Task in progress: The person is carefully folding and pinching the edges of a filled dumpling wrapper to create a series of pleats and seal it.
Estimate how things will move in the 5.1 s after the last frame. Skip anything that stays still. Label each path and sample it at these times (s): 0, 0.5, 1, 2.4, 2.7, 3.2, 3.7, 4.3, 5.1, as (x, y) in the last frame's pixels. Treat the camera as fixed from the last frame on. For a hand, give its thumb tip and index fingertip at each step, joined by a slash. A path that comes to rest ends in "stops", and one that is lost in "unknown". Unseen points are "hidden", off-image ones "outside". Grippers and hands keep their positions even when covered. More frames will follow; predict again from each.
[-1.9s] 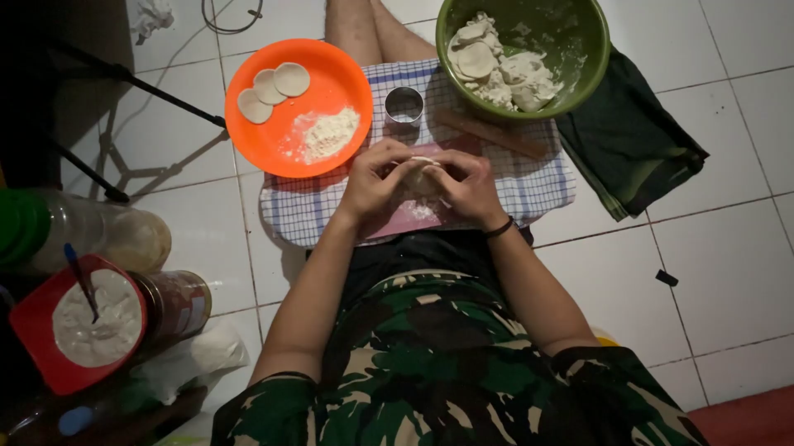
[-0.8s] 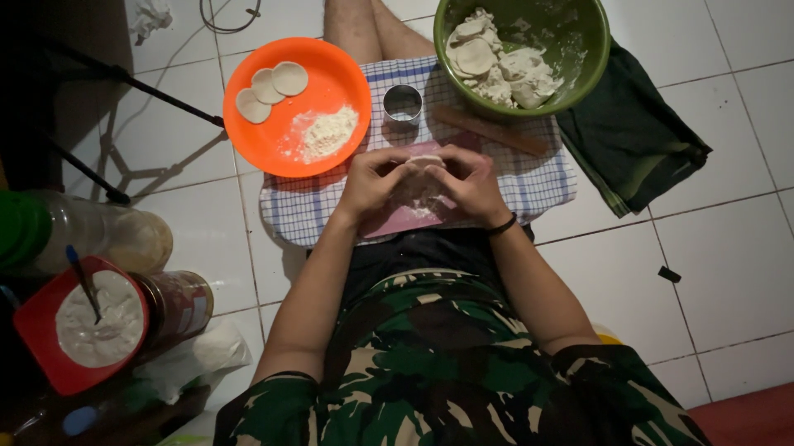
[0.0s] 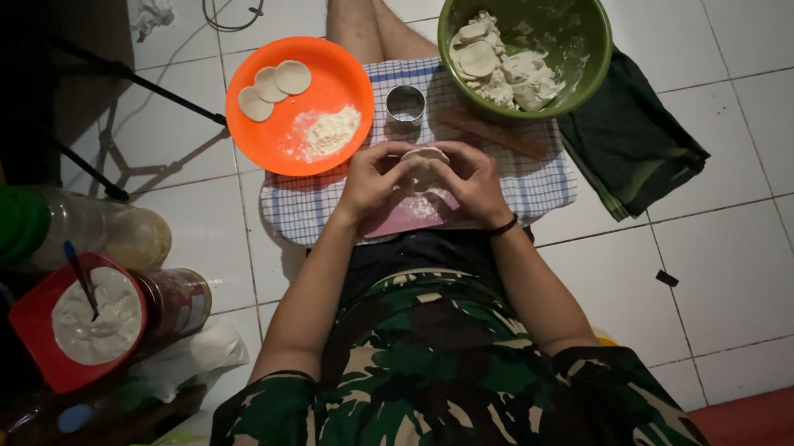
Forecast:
left hand: (415, 154)/(413, 142) (420, 167)/(420, 155) (414, 162)/(414, 153) (418, 168)/(423, 161) (424, 167)/(426, 160) (423, 162)/(424, 158) (413, 173)/(416, 162) (420, 166)/(416, 141) (413, 161)/(409, 147)
right hand: (429, 162)/(428, 144) (435, 159)/(433, 154) (421, 167)/(429, 154) (432, 169)/(430, 159) (426, 171)/(428, 162) (424, 167)/(428, 141) (429, 173)/(431, 169) (427, 168)/(427, 148) (431, 166)/(434, 152)

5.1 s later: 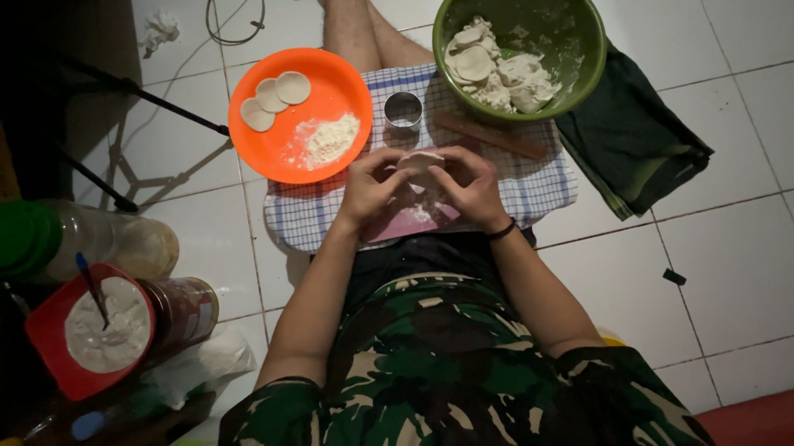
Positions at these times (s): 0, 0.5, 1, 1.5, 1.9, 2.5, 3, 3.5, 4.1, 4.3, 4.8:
left hand: (411, 166)/(407, 152) (416, 171)/(416, 165) (421, 172)/(412, 145) (425, 175)/(420, 153) (420, 173)/(416, 168) (408, 161)/(406, 152) (417, 176)/(418, 172) (419, 171)/(418, 160) (420, 173)/(422, 166) (420, 180)/(418, 159) (411, 177)/(416, 166)
right hand: (429, 170)/(431, 156) (419, 176)/(420, 160) (430, 171)/(429, 165) (435, 169)/(433, 167) (425, 175)/(427, 170) (429, 169)/(431, 160) (429, 179)/(430, 174) (422, 171)/(426, 152) (434, 171)/(432, 167) (438, 164)/(436, 154) (439, 178)/(430, 172)

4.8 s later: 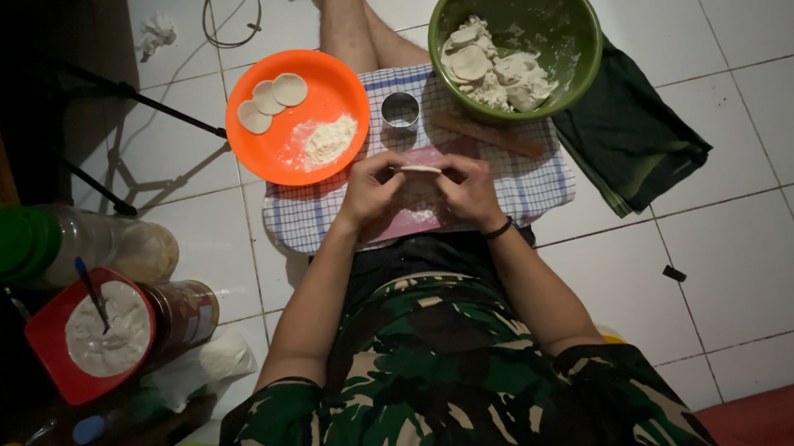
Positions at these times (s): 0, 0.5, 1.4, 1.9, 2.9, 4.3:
left hand: (409, 177)/(414, 165) (418, 176)/(413, 151) (416, 191)/(424, 164) (420, 189)/(425, 163) (425, 176)/(426, 175) (412, 165)/(411, 166)
right hand: (437, 177)/(428, 171) (434, 167)/(431, 158) (421, 178)/(418, 173) (426, 174)/(428, 170) (433, 163)/(433, 158) (420, 181)/(420, 169)

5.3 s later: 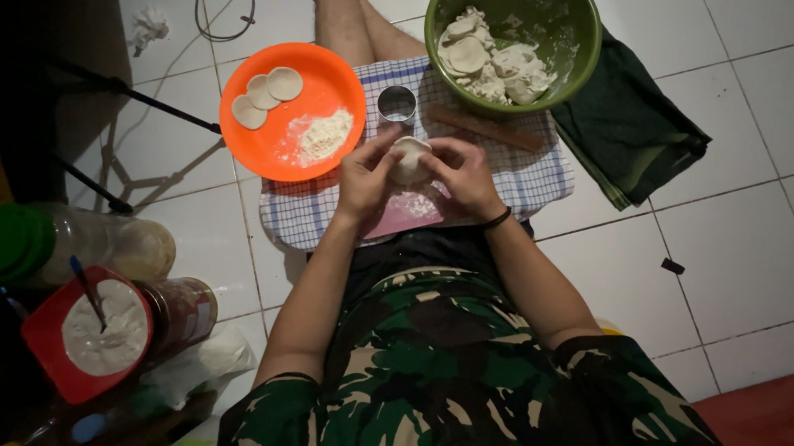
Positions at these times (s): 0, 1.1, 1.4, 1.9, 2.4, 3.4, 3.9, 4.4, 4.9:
left hand: (404, 150)/(400, 129) (400, 150)/(378, 117) (417, 171)/(404, 131) (413, 161)/(405, 143) (407, 165)/(401, 143) (414, 170)/(401, 127) (406, 159)/(397, 139) (410, 164)/(399, 138) (405, 153)/(395, 139)
right hand: (418, 157)/(423, 146) (418, 156)/(417, 139) (430, 150)/(430, 146) (418, 157)/(416, 141) (430, 145)/(423, 134) (423, 156)/(421, 144) stops

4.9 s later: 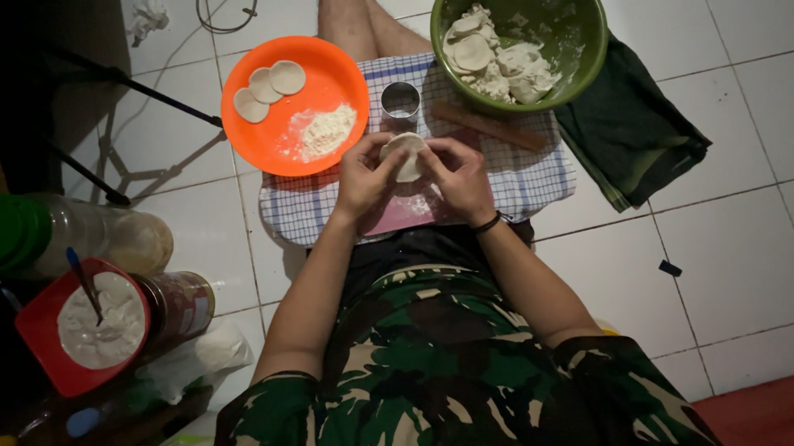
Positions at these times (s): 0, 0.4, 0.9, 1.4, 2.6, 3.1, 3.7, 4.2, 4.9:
right hand: (419, 151)/(419, 147) (420, 153)/(418, 148) (420, 152)/(421, 140) (419, 153)/(421, 147) (420, 155)/(423, 149) (421, 151)/(422, 144) (435, 140)/(429, 140) (422, 149)/(426, 140) (419, 153)/(421, 146)

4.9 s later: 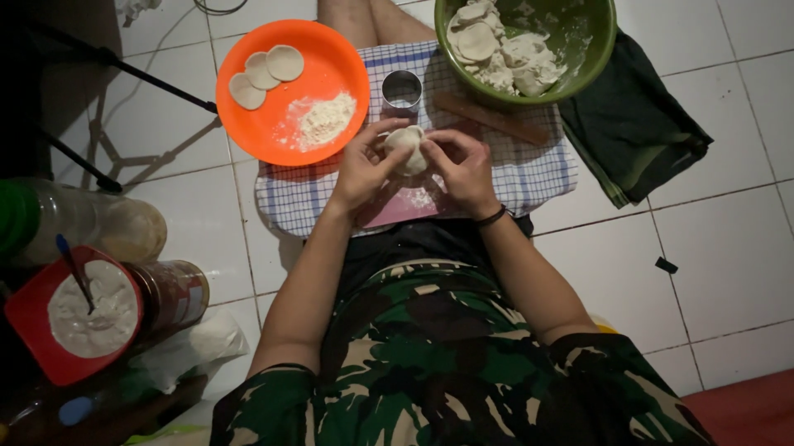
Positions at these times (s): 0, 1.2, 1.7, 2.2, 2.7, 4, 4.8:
left hand: (409, 148)/(403, 114) (417, 156)/(401, 111) (413, 157)/(400, 126) (405, 142)/(386, 104) (403, 140)/(399, 123) (416, 145)/(407, 126) (405, 146)/(401, 126)

